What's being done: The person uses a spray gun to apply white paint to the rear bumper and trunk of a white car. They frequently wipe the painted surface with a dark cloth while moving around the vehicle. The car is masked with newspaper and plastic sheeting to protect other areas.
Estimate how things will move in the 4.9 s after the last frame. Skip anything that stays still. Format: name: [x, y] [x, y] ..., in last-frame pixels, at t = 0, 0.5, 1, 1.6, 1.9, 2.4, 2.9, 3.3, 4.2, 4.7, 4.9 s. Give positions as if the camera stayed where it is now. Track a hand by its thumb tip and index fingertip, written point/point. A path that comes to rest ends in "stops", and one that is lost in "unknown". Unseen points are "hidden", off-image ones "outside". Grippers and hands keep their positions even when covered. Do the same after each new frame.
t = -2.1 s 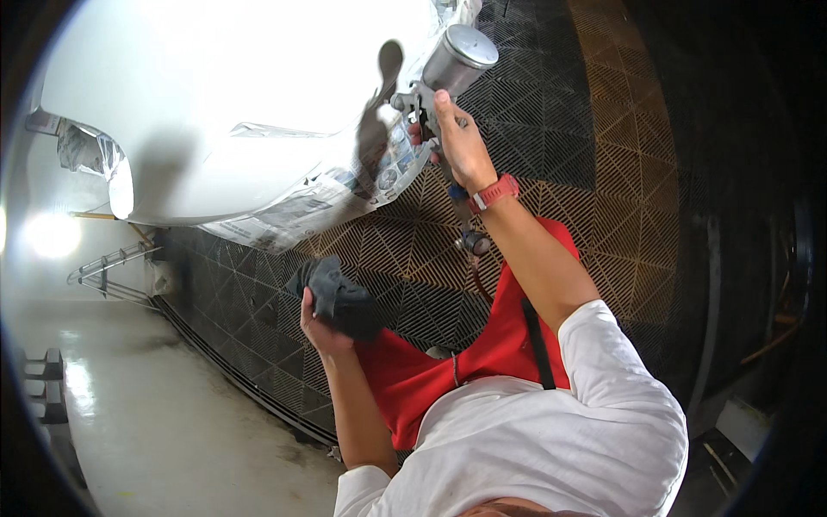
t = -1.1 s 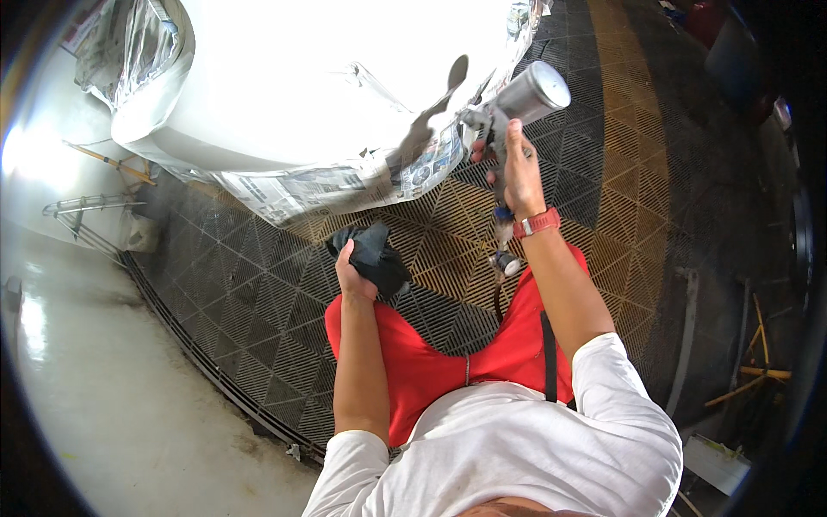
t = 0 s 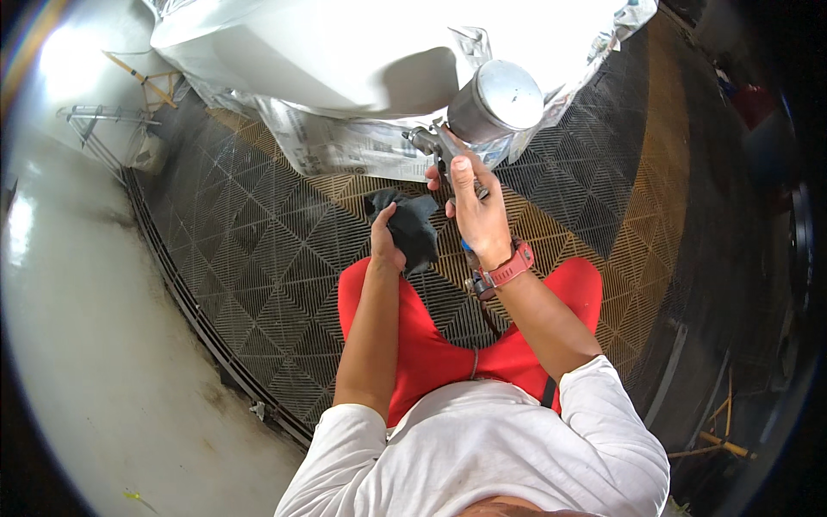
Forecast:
silver paint spray gun: [459, 132] [358, 128] [485, 137] [526, 118] [534, 103] [575, 157] [590, 132] [657, 46] hidden hidden hidden
dark gray cloth: [408, 226] [377, 206] [407, 222] [410, 222] [409, 222] [410, 223] [414, 225] [424, 253] [490, 261] [576, 26] [596, 11]
left hand: [393, 202]/[410, 203] [398, 199]/[413, 194] [391, 198]/[405, 197] [393, 199]/[406, 199] [393, 199]/[407, 199] [395, 198]/[408, 199] [396, 201]/[412, 200] [410, 230]/[423, 228] [504, 189]/[434, 160] outside outside
right hand: [454, 155]/[441, 138] [335, 163]/[344, 136] [477, 157]/[469, 133] [561, 130]/[508, 106] [584, 124]/[518, 77] [587, 168]/[553, 153] [597, 131]/[572, 128] [671, 48]/[637, 41] unknown

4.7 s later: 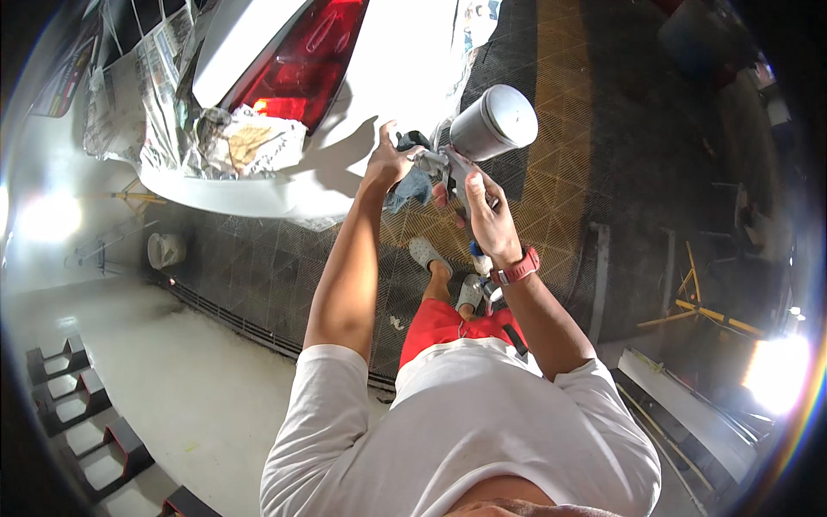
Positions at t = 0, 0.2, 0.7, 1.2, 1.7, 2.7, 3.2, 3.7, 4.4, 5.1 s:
silver paint spray gun: [465, 154] [460, 138] [441, 126] [409, 127] [320, 205] [307, 196] [226, 189] [194, 205] [202, 255] [251, 306]
dark gray cloth: [410, 181] [418, 162] [409, 152] [351, 288] [372, 416] [280, 400] [257, 384] [171, 255] [188, 185] [281, 200]
left hand: [420, 153]/[391, 125] [425, 134]/[395, 109] [413, 143]/[388, 112] [338, 266]/[336, 268] [353, 400]/[366, 400] [265, 387]/[276, 388] [249, 375]/[260, 380] [166, 249]/[171, 248] [195, 190]/[192, 185] [281, 209]/[285, 201]
right hand: [471, 171]/[451, 155] [465, 153]/[448, 140] [440, 139]/[431, 131] [408, 145]/[400, 136] [308, 239]/[317, 203] [289, 211]/[310, 199] [215, 203]/[230, 190] [187, 219]/[198, 205] [192, 264]/[205, 251] [237, 306]/[260, 297]

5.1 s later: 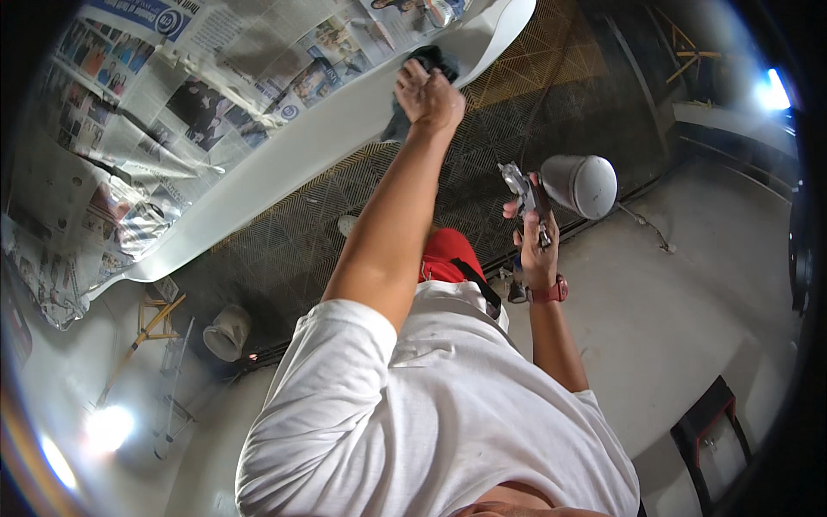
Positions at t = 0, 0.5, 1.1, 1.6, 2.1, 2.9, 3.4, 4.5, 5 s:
silver paint spray gun: [543, 193] [510, 180] [334, 203] [180, 296] [160, 289] [248, 283] [381, 283] [509, 196] [487, 195]
dark gray cloth: [426, 75] [419, 83] [217, 212] [162, 252] [134, 278] [184, 259] [265, 192] [480, 39] [428, 81]
left hand: [439, 81]/[428, 76] [420, 110]/[416, 82] [235, 225]/[218, 214] [176, 258]/[165, 250] [141, 276]/[133, 266] [197, 270]/[184, 253] [270, 222]/[282, 189] [473, 58]/[486, 42] [400, 107]/[407, 94]
right hand: [530, 208]/[532, 178] [500, 202]/[497, 171] [330, 234]/[328, 197] [183, 320]/[184, 290] [165, 312]/[168, 292] [240, 307]/[246, 279] [358, 302]/[360, 279] [493, 205]/[496, 187] [472, 209]/[472, 189]

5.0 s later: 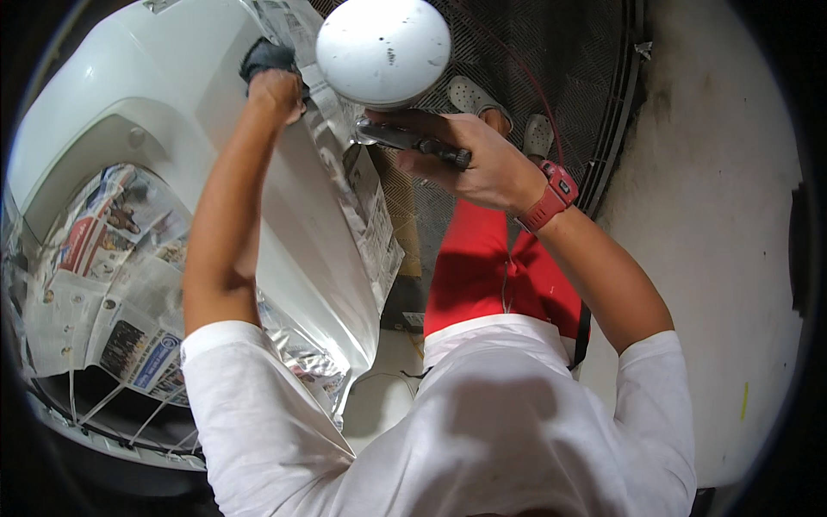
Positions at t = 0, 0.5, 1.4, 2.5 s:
silver paint spray gun: [398, 103] [405, 225] [436, 270] [442, 332]
dark gray cloth: [270, 65] [342, 264] [342, 285] [362, 285]
left hand: [298, 107]/[286, 92] [351, 259]/[347, 236] [357, 304]/[354, 299] [376, 304]/[371, 295]
right hand: [396, 167]/[377, 125] [433, 273]/[419, 241] [449, 312]/[426, 281] [455, 358]/[449, 341]

